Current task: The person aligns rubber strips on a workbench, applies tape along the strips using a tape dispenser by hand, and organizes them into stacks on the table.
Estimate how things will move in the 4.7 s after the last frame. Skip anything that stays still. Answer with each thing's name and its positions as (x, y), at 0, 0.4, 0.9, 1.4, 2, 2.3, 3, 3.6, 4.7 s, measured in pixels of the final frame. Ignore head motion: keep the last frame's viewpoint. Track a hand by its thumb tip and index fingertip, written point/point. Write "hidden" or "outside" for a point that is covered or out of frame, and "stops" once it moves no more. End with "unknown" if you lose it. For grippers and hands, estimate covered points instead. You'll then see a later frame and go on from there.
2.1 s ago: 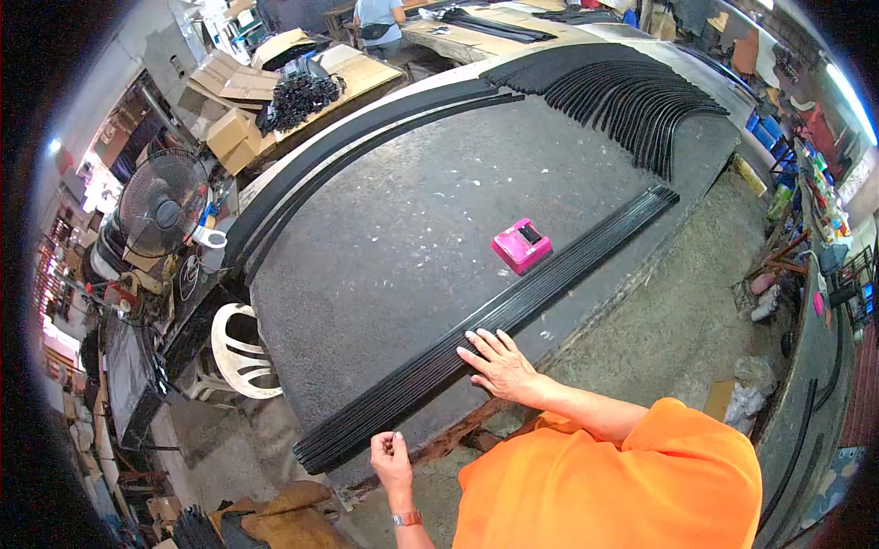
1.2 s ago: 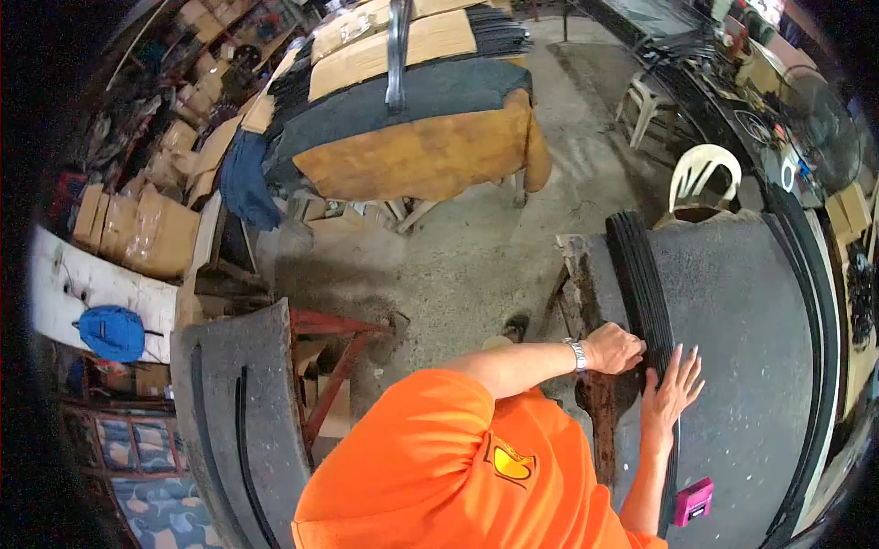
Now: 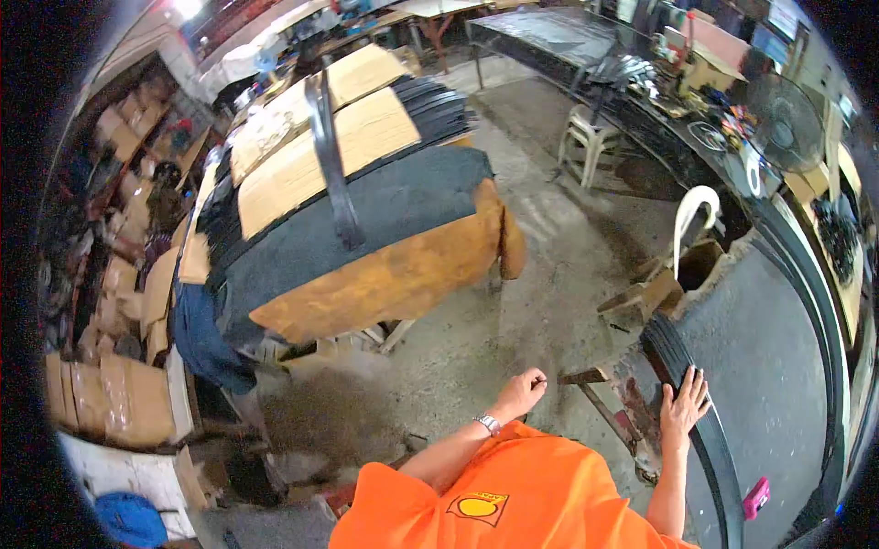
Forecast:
bundle of black rubber strips: (717, 460) (717, 460) (724, 477) (715, 472) (708, 473) (708, 474) (712, 479) (707, 493) (707, 493)
left hand: (544, 385)/(541, 381) (612, 376)/(616, 345) (656, 372)/(668, 314) (662, 347)/(675, 299) (685, 317)/(681, 314) (684, 309)/(680, 316) (695, 367)/(710, 345) (671, 546)/(689, 546) outside
right hand: (669, 388)/(695, 368) (668, 389)/(697, 371) (674, 390)/(702, 374) (675, 394)/(705, 394) (650, 431)/(675, 443) (645, 432)/(677, 442) (639, 476)/(667, 479) outside outside

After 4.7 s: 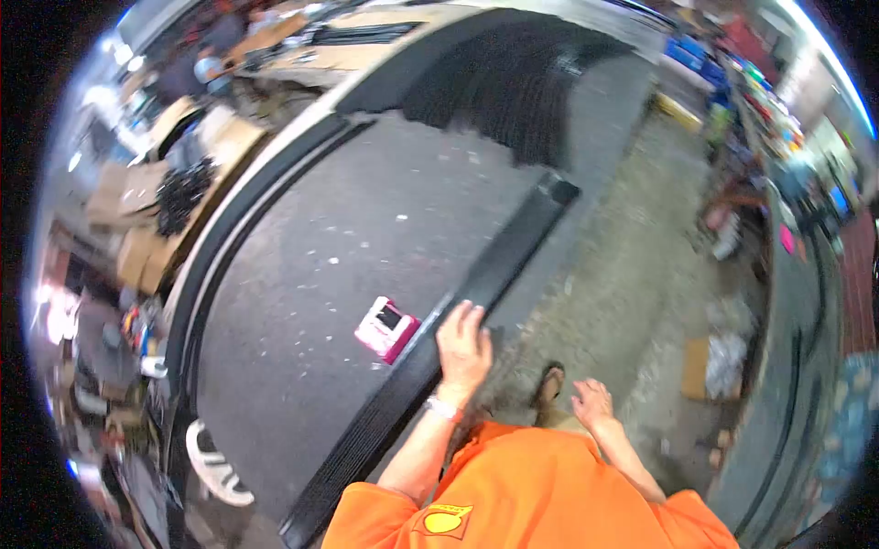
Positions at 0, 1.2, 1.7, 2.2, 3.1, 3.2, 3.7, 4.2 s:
left hand: (483, 333)/(477, 310) (499, 276)/(475, 264) (480, 338)/(456, 314) (340, 392)/(317, 393) (375, 392)/(352, 395) (378, 395)/(355, 397) (374, 397)/(355, 398) (370, 410)/(345, 402)
right hand: (573, 401)/(574, 383) (500, 237)/(490, 221) (499, 227)/(493, 211) (500, 225)/(496, 209) (502, 221)/(497, 204) (503, 220)/(498, 204) (501, 222)/(497, 205) (498, 258)/(492, 224)

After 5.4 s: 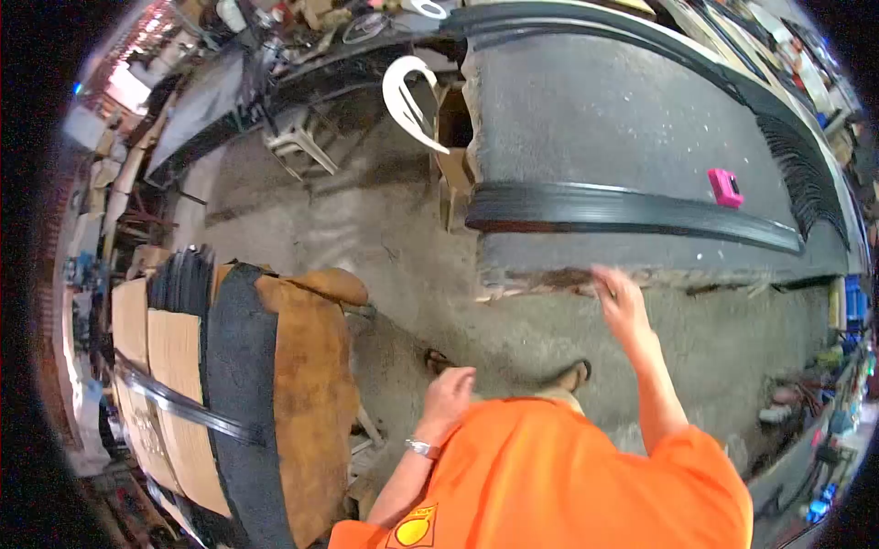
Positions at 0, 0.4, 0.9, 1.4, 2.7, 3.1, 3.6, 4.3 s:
left hand: (467, 377)/(467, 369) (347, 367)/(349, 361) (339, 187)/(343, 182) (323, 237)/(324, 241) (301, 204)/(306, 207) (343, 150)/(352, 148) (181, 104)/(187, 89) (577, 265)/(604, 247)
right hand: (599, 286)/(595, 271) (437, 233)/(434, 220) (440, 114)/(447, 111) (483, 162)/(493, 155) (449, 110)/(467, 122) (417, 168)/(433, 163) (433, 310)/(448, 314) (452, 453)/(452, 454)

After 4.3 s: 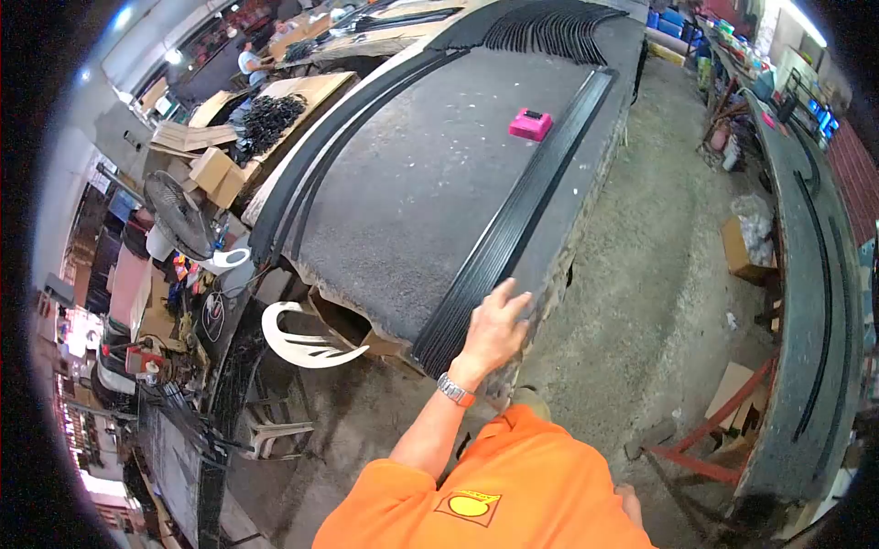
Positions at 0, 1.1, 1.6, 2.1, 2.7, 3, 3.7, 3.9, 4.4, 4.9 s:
bundle of black rubber strips: (529, 192) (529, 192) (529, 192) (529, 192) (554, 168) (549, 171) (551, 175) (550, 180) (550, 194) (547, 198)
left hand: (524, 323)/(523, 292) (553, 188)/(518, 175) (550, 185)/(519, 174) (528, 166)/(519, 176) (526, 165)/(521, 173) (528, 168)/(520, 174) (562, 174)/(521, 168) (560, 175)/(521, 170) (555, 198)/(517, 194) (547, 185)/(516, 175)
right hand: (613, 481)/(614, 480) (686, 340)/(684, 342) (684, 211)/(681, 212) (605, 95)/(597, 84) (586, 92)/(578, 84) (582, 95)/(576, 89) (577, 97)/(574, 92) (576, 98)/(574, 92) (575, 109)/(573, 101) (574, 109)/(571, 101)

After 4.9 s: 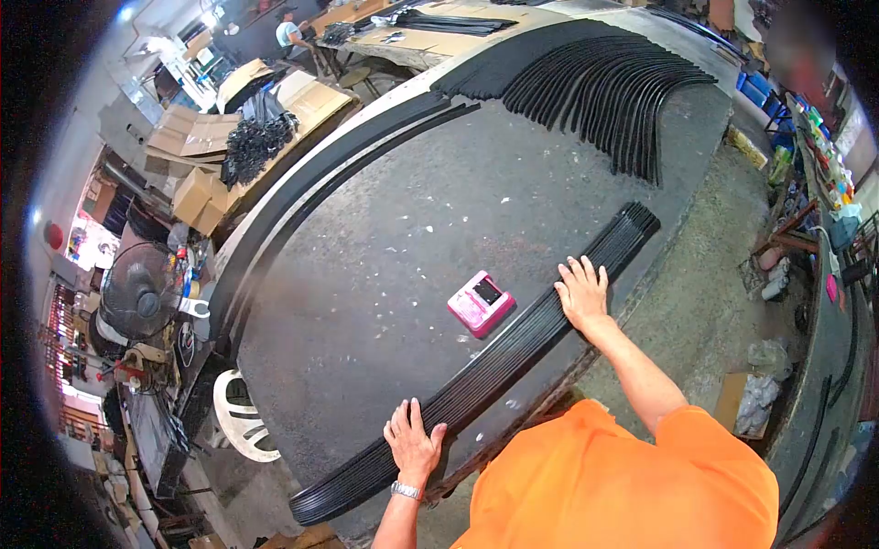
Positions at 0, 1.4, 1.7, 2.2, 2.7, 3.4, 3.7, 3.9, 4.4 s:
single black rubber strip: hidden hidden hidden hidden (482, 362) (464, 386) (459, 391) (461, 389) (489, 376)
left hand: (444, 425)/(413, 402) (477, 363)/(455, 366) (482, 365)/(454, 367) (504, 392)/(487, 383) (473, 386)/(460, 381) (401, 441)/(389, 422) (393, 432)/(370, 418) (434, 404)/(416, 386) (481, 357)/(443, 316)
right hand: (558, 287)/(563, 267) (585, 282)/(573, 260) (582, 287)/(573, 262) (588, 308)/(582, 288) (589, 292)/(586, 276) (601, 294)/(587, 271) (556, 339)/(538, 319) (533, 355)/(516, 336) (539, 355)/(523, 336)

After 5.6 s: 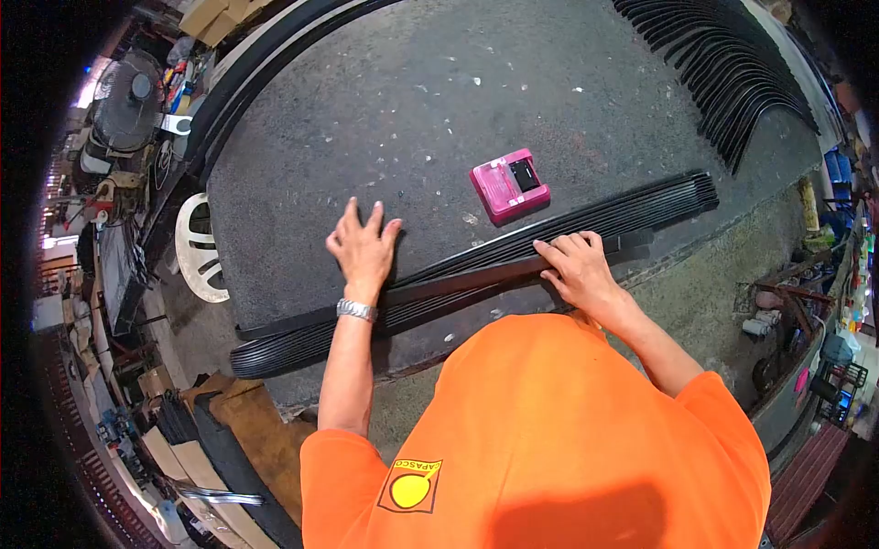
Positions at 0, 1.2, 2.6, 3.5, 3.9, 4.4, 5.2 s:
single black rubber strip: (460, 281) (377, 253) (608, 157) (731, 191) (777, 197) (700, 142) (267, 330)
left hand: (396, 225)/(376, 207) (375, 259)/(377, 242) (508, 188)/(506, 178) (540, 172)/(531, 172) (614, 156)/(606, 156) (358, 191)/(350, 191) (197, 464)/(195, 473)
right hand: (547, 273)/(541, 244) (451, 220)/(454, 219) (735, 161)/(737, 159) (823, 237)/(824, 234) (853, 283)/(855, 283) (816, 226)/(817, 223) (438, 219)/(437, 214)

